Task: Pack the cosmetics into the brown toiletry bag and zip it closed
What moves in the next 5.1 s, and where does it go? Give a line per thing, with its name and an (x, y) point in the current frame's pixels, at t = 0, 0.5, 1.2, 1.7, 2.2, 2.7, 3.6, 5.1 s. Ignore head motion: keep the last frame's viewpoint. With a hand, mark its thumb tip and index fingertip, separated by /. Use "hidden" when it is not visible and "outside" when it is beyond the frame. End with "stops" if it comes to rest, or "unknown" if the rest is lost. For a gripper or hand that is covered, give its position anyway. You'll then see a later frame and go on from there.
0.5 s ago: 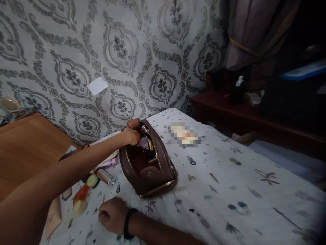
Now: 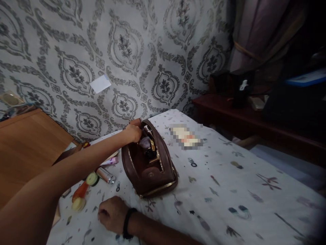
slim white tube with black cap: hidden hidden hidden (64, 178) (64, 178) (64, 178) hidden (80, 171)
right hand: (100, 218)/(97, 220) (100, 218)/(97, 220) (102, 215)/(100, 222) (97, 214)/(99, 219) (97, 196)/(102, 203) (103, 194)/(103, 195) stops

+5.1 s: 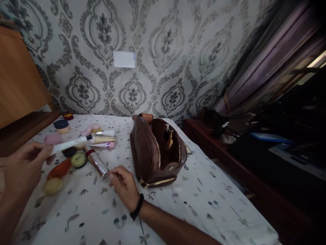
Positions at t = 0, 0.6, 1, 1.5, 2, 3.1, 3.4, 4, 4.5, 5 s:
slim white tube with black cap: (70, 144) (115, 159) (116, 159) (104, 166) (104, 166) (103, 165) (105, 166) (148, 133) (173, 136) (174, 135)
left hand: (50, 145)/(49, 152) (107, 169)/(101, 177) (112, 177)/(105, 183) (95, 158)/(100, 154) (92, 155)/(95, 154) (90, 155)/(93, 155) (89, 155)/(91, 155) (132, 120)/(137, 115) (168, 128)/(178, 128) (169, 131)/(174, 132)
right hand: (109, 175)/(106, 178) (114, 172)/(112, 162) (110, 171)/(111, 167) (105, 179)/(102, 174) (108, 174)/(106, 167) (112, 168)/(110, 177) (116, 164)/(113, 177) (123, 162)/(112, 171) stops

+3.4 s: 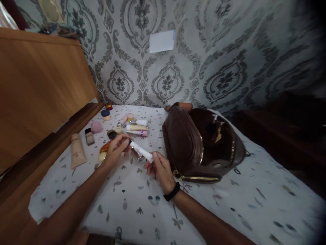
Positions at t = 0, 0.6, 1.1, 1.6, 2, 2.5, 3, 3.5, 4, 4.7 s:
slim white tube with black cap: (141, 151) (196, 121) (228, 129) (226, 128) (229, 129) (228, 132) (227, 132) (225, 127) (223, 134) (223, 134)
left hand: (129, 139)/(130, 140) (177, 106)/(182, 101) (223, 118)/(239, 118) (220, 123)/(226, 124) (226, 122)/(230, 124) (222, 128)/(227, 128) (218, 137)/(223, 126) (215, 138)/(222, 127) (225, 134)/(231, 122) (138, 145)/(137, 143)
right hand: (152, 151)/(148, 162) (158, 150)/(146, 156) (159, 149)/(146, 157) (159, 150)/(146, 158) (158, 149)/(145, 158) (158, 150)/(144, 158) (159, 149)/(145, 159) (159, 150)/(145, 160) (152, 151)/(147, 163) (151, 152)/(145, 161)

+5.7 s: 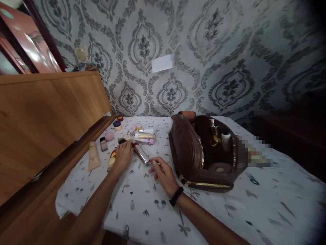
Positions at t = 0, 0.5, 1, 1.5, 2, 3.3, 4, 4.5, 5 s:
foundation bottle with black cap: (103, 144) (103, 144) (103, 144) (103, 144) (103, 144) (105, 136) (148, 154) (144, 158) (144, 158)
silver bottle with dark red cap: (141, 153) (143, 151) (146, 151) stops
left hand: (131, 148)/(132, 142) (131, 150)/(132, 145) (139, 142)/(139, 141) (139, 139)/(143, 138) (144, 143)/(146, 141) (107, 138)/(107, 137) (149, 160)/(149, 151) (135, 148)/(138, 147) (136, 148)/(139, 148)
right hand: (152, 160)/(149, 163) (151, 164)/(150, 158) (151, 167)/(148, 161) (152, 168)/(148, 162) (151, 166)/(148, 162) (152, 165)/(148, 162) (147, 164)/(148, 158) (144, 167)/(144, 162) (145, 166)/(144, 163)

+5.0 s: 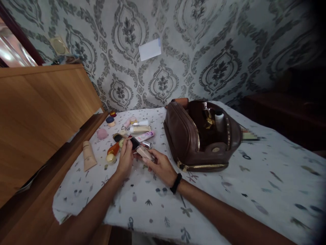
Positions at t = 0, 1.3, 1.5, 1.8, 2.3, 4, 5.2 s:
foundation bottle with black cap: (141, 150) (150, 146) (154, 143) (168, 108) (213, 105) hidden (185, 122)
left hand: (131, 140)/(135, 141) (150, 145)/(141, 131) (159, 142)/(146, 127) (169, 106)/(153, 91) (213, 107)/(207, 93) unknown
right hand: (142, 158)/(142, 155) (147, 158)/(146, 147) (149, 155)/(149, 146) (150, 153)/(148, 147) (149, 153)/(147, 153) (149, 153)/(149, 158) (149, 154)/(149, 159)

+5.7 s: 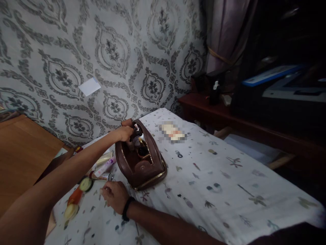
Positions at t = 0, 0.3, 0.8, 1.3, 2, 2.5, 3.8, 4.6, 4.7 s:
left hand: (128, 143)/(130, 139) (129, 144)/(131, 138) (130, 134)/(130, 132) (102, 154)/(105, 151) (101, 173)/(103, 166) (102, 172)/(103, 168) (66, 175)/(62, 173) (64, 179)/(58, 177) (63, 177)/(59, 174)
right hand: (100, 191)/(101, 197) (100, 191)/(101, 198) (101, 191)/(102, 198) (103, 191)/(103, 198) (104, 192)/(103, 197) (102, 186)/(105, 186) (92, 189)/(102, 190) stops

